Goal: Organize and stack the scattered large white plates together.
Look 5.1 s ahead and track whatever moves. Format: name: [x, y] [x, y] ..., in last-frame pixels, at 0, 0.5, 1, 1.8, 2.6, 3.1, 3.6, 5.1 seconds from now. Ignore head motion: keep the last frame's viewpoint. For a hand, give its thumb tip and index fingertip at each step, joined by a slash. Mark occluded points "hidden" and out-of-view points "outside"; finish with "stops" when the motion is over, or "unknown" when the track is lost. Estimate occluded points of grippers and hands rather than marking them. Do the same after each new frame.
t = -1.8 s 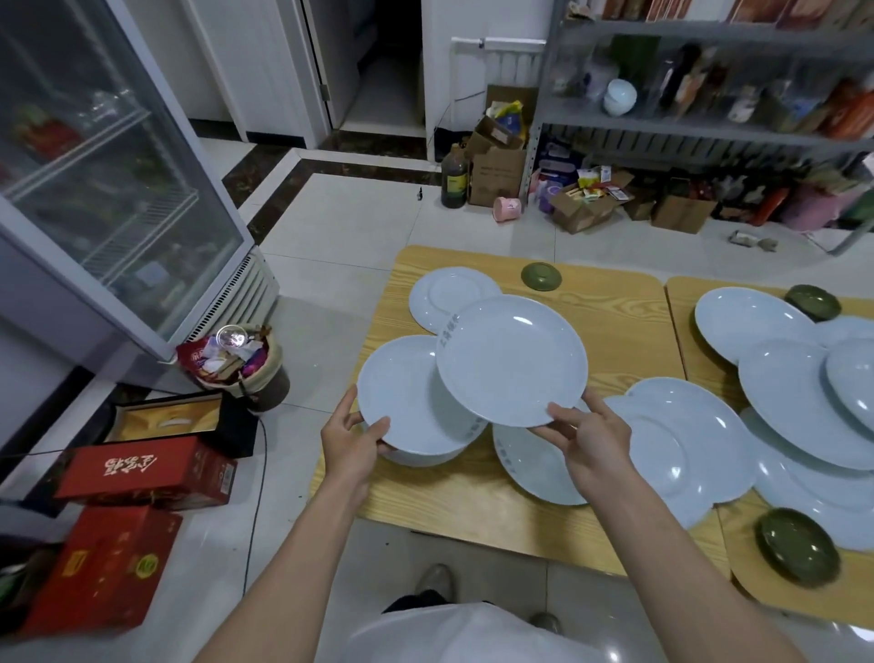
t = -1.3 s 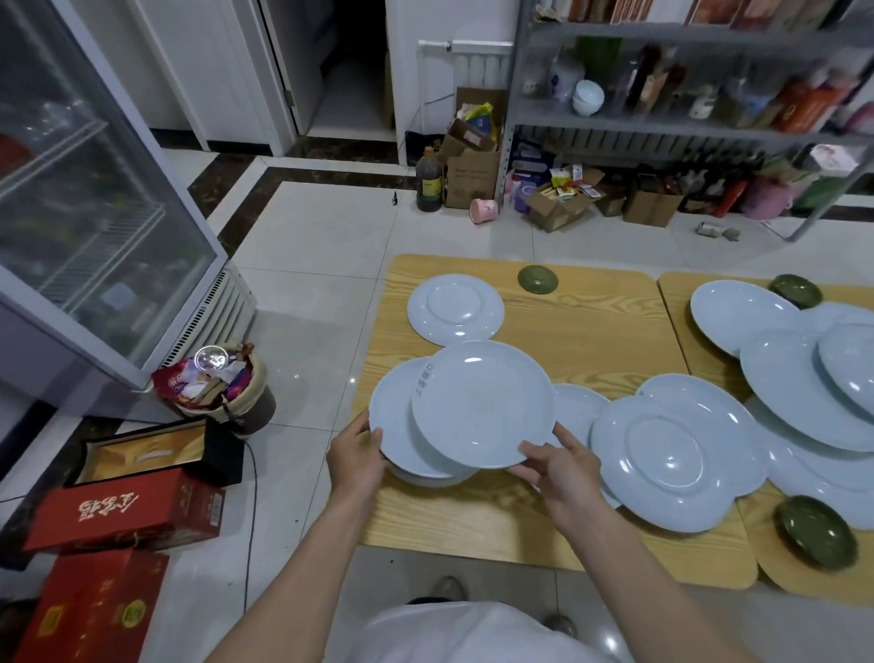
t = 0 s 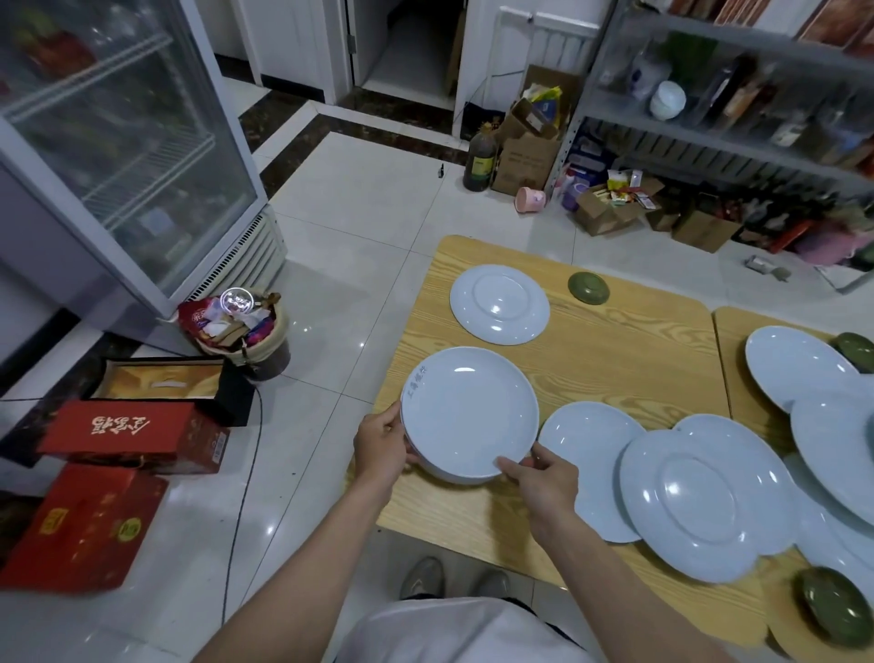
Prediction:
large white plate: [500, 303] [500, 303] [500, 303] [500, 303] [500, 303] [509, 274] [527, 266] [551, 326]
left hand: [405, 417]/[407, 396] [408, 424]/[426, 416] [507, 332]/[489, 288] [517, 290]/[506, 252] [486, 296]/[454, 295] [488, 275]/[460, 259] [476, 260]/[478, 252] [532, 292]/[520, 254]
right hand: [495, 460]/[508, 446] [505, 454]/[515, 444] [553, 357]/[580, 305] [560, 301]/[570, 255] [518, 296]/[536, 305] [531, 267]/[557, 273] [580, 265]/[570, 270] [592, 348]/[594, 330]

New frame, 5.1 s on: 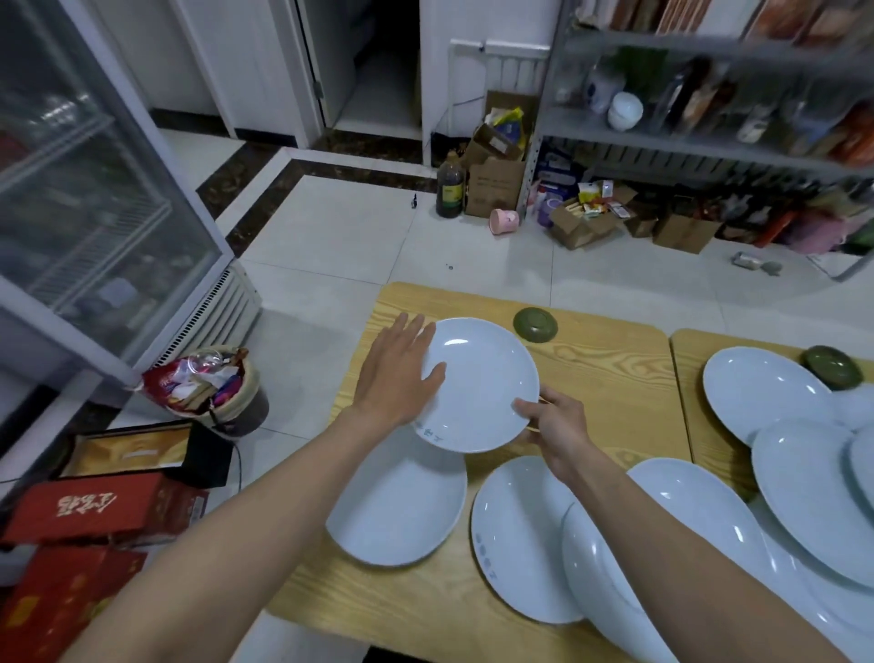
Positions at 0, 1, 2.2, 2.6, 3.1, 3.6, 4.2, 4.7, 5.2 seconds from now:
large white plate: [474, 384] [409, 489] [380, 476] stops
large white plate: [621, 581] [621, 581] [621, 581] [621, 581] [621, 581] [619, 550] [651, 486] [714, 474] [700, 471]
left hand: [440, 356]/[428, 315] [385, 473]/[368, 398] [493, 496]/[500, 438] [580, 529]/[582, 468] [640, 564]/[626, 505] [623, 551]/[591, 504] [644, 500]/[629, 462] [683, 457]/[676, 461] [677, 526]/[665, 474]
right hand: [514, 408]/[517, 386] [450, 518]/[455, 495] [524, 510]/[554, 458] [625, 529]/[653, 473] [689, 555]/[705, 503] [697, 578]/[714, 562] [733, 540]/[752, 511] [794, 549]/[849, 557] [856, 573]/outside

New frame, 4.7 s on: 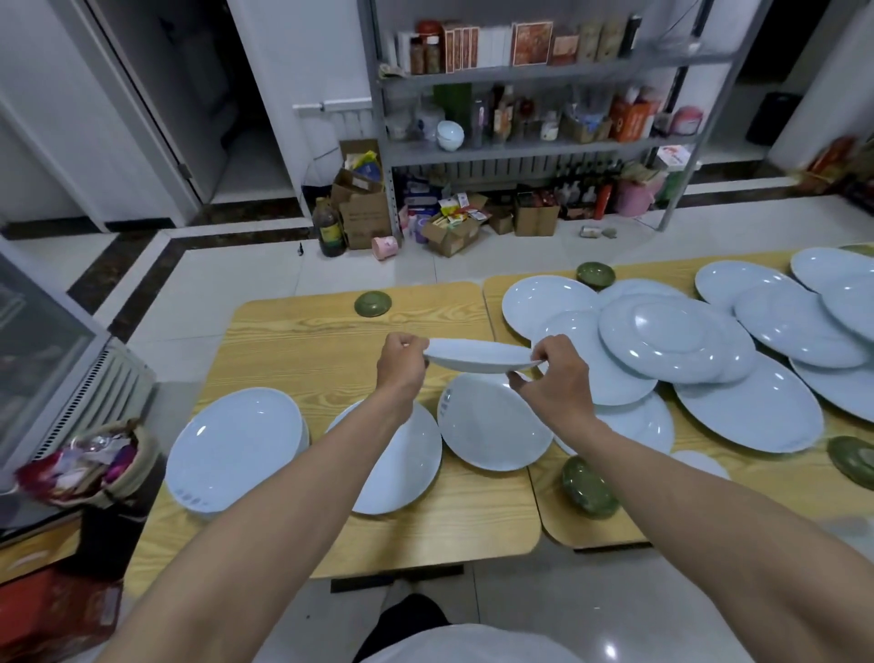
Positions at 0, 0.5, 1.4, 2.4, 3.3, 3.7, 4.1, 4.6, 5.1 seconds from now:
large white plate: [481, 355] [477, 360] [471, 392] [457, 393] [409, 365] [348, 367] [308, 381] [251, 422] [232, 443]
large white plate: [392, 458] [392, 458] [392, 458] [379, 452] [321, 412] [260, 419] [229, 438] [205, 468] [186, 474]
left hand: [421, 336]/[421, 341] [432, 387]/[424, 357] [389, 460]/[367, 428] [355, 498]/[324, 463] [309, 464]/[257, 441] [240, 469]/[189, 452] [198, 477]/[157, 464] [181, 494]/[160, 464] [176, 495]/[161, 466]
right hand: [512, 377]/[534, 365] [546, 376]/[566, 344] [504, 430]/[516, 398] [486, 430]/[501, 402] [448, 403]/[456, 370] [384, 402]/[401, 370] [337, 413]/[360, 384] [280, 447]/[304, 424] [262, 460]/[280, 436]

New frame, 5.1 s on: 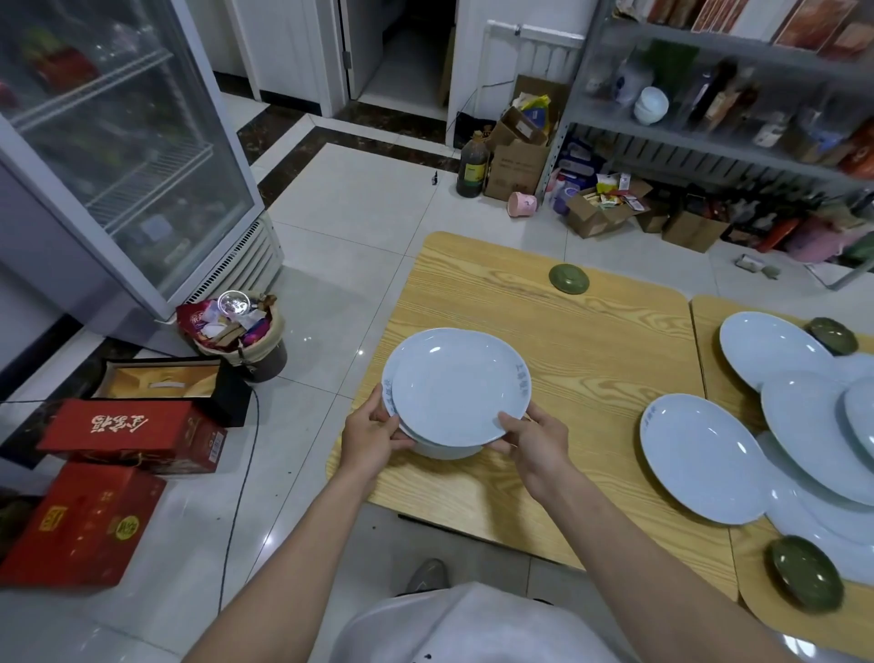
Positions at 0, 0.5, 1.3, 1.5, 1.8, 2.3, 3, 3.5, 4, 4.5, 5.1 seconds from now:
large white plate: [705, 458] [705, 458] [705, 458] [705, 458] [705, 458] [705, 458] [691, 443] [612, 368] [478, 373] [456, 376] [449, 374]
left hand: [397, 415]/[382, 380] [394, 416]/[379, 382] [500, 412]/[485, 389] [591, 437]/[567, 404] [696, 446]/[662, 396] [707, 464]/[686, 417] [695, 436]/[673, 395] [646, 371]/[623, 338] [520, 361]/[505, 326] [489, 364]/[482, 330] [498, 371]/[493, 339]
right hand: [496, 419]/[505, 398] [487, 423]/[496, 407] [545, 433]/[565, 394] [622, 442]/[646, 400] [708, 465]/[736, 432] [758, 480]/[772, 460] [738, 480]/[748, 465] [659, 400]/[669, 378] [522, 401]/[533, 379] [498, 411]/[513, 396] [491, 413]/[510, 395]

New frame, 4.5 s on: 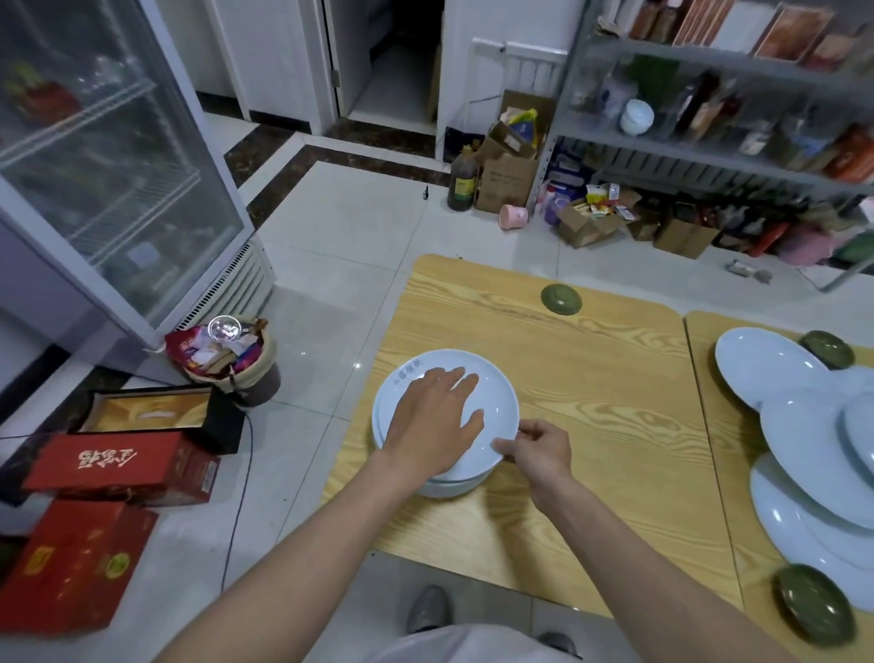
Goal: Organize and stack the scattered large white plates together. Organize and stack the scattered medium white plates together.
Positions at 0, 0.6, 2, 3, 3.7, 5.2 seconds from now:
large white plate: [448, 414] [440, 416] [489, 416] stops
large white plate: [860, 435] [860, 435] [860, 435] [853, 459] [827, 460] outside
left hand: [481, 403]/[473, 365] [490, 409]/[485, 373] outside outside outside outside
right hand: [493, 447]/[507, 431] [486, 449]/[504, 428] outside outside outside outside

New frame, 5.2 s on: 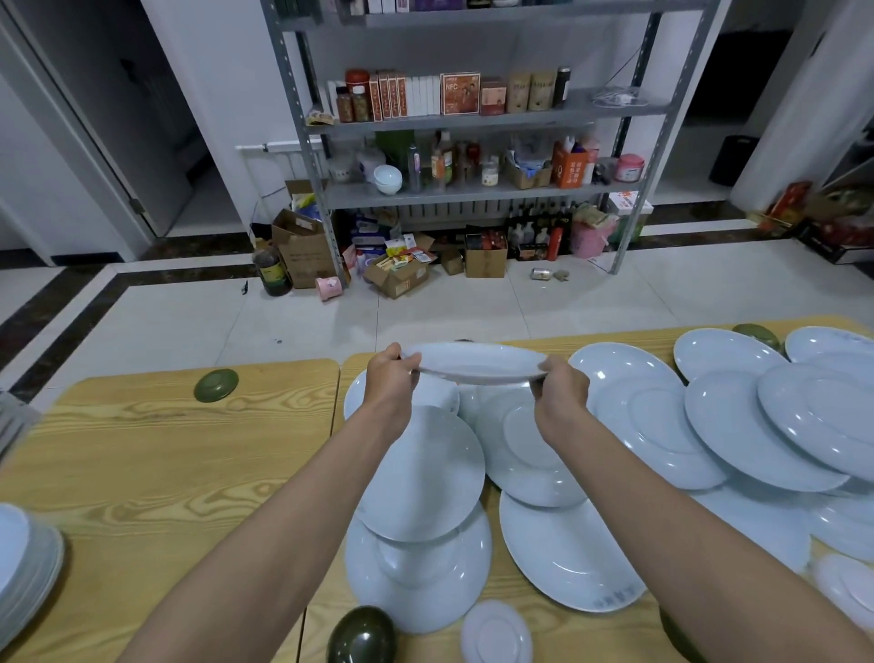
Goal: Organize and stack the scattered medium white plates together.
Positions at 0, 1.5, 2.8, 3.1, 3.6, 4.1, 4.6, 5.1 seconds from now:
large white plate: [475, 362] [491, 412] [389, 421] [331, 440] [252, 485] [203, 536] [197, 536] [205, 535]
large white plate: [423, 473] [412, 475] [302, 490] [249, 512] [192, 540] [151, 552] hidden hidden
left hand: [419, 362]/[404, 363] [362, 494]/[356, 461] [281, 540]/[234, 526] [221, 565]/[175, 554] [164, 583]/[130, 563] [137, 596]/[124, 571] [123, 592]/[122, 563] [117, 596]/[120, 563]
right hand: [539, 369]/[542, 368] [532, 454]/[546, 418] [439, 456]/[442, 415] [379, 474]/[386, 430] [295, 518]/[316, 475] [245, 559]/[272, 508] [252, 542]/[260, 502] [262, 541]/[265, 512]

